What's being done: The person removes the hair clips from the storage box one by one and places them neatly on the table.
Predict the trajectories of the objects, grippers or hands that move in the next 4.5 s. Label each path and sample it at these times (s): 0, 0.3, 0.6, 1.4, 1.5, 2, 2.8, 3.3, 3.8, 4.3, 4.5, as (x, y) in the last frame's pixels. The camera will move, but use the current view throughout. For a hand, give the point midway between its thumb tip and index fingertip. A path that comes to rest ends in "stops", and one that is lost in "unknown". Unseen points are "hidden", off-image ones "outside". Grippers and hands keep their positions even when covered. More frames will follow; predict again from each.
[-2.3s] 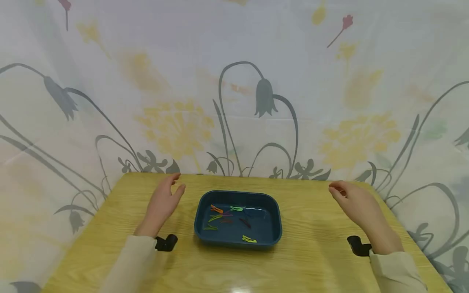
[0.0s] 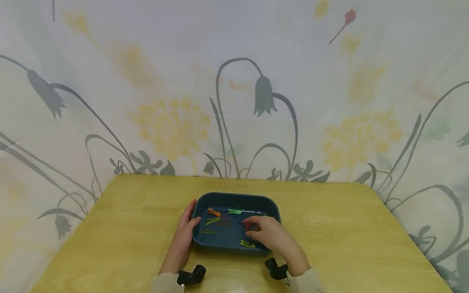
yellow hair clip: (248, 244) (248, 244) (248, 244) (244, 243) (244, 243) (246, 241) (245, 233) (248, 228) (260, 218) (271, 211) (276, 209)
right hand: (245, 228) (243, 233) (242, 237) (242, 243) (242, 242) (244, 238) (244, 228) (247, 224) (258, 215) (269, 208) (275, 205)

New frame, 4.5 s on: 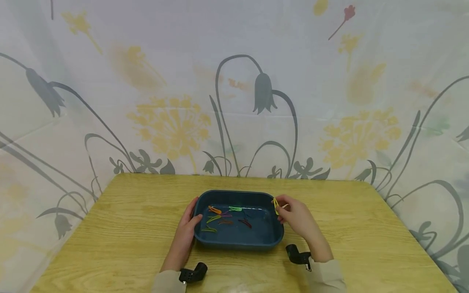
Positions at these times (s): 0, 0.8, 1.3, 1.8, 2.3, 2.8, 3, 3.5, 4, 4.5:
yellow hair clip: (276, 207) (295, 209) (297, 215) (299, 217) stops
right hand: (276, 203) (294, 207) (300, 214) (300, 217) (300, 219) (299, 217) (299, 216) (300, 205) (289, 199) (269, 204)

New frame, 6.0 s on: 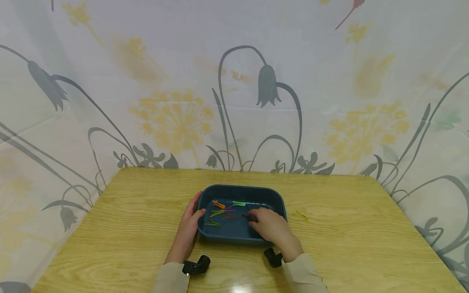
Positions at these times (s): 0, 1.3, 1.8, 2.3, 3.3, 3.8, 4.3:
dark red hair clip: (247, 217) (248, 217) (248, 212) (255, 208) (264, 204) (272, 201) (280, 199)
right hand: (249, 220) (251, 220) (251, 213) (258, 208) (268, 201) (278, 197) (285, 195)

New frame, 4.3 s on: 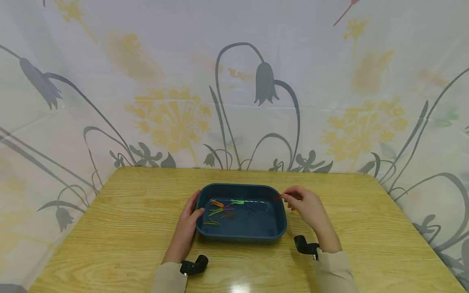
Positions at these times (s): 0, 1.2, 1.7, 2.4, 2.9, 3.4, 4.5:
dark red hair clip: (278, 198) (290, 196) (300, 198) (301, 206) stops
right hand: (283, 194) (296, 194) (304, 195) (306, 203) (310, 206) stops

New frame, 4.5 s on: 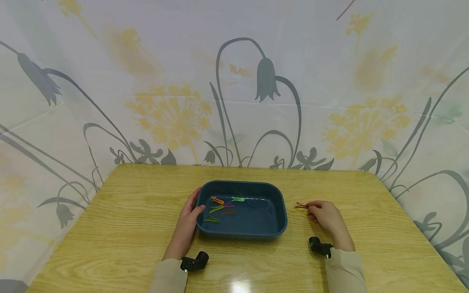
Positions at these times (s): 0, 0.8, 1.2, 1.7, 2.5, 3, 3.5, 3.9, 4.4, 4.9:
right hand: (308, 206) (311, 199) (304, 192) (294, 192) (279, 189) (268, 192) (253, 198) (243, 205) (230, 213) (227, 214)

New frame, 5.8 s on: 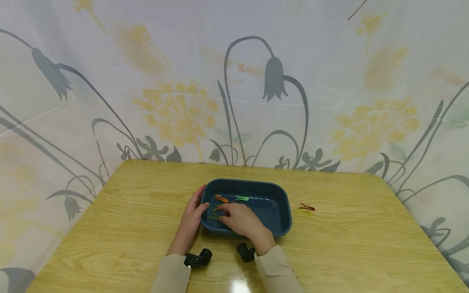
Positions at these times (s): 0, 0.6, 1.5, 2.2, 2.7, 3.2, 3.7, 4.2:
yellow-green hair clip: (215, 217) (216, 218) (220, 222) (223, 220) (227, 210) (228, 203) (241, 197) (264, 191)
right hand: (219, 214) (218, 217) (221, 222) (225, 216) (230, 210) (233, 204) (244, 197) (268, 191)

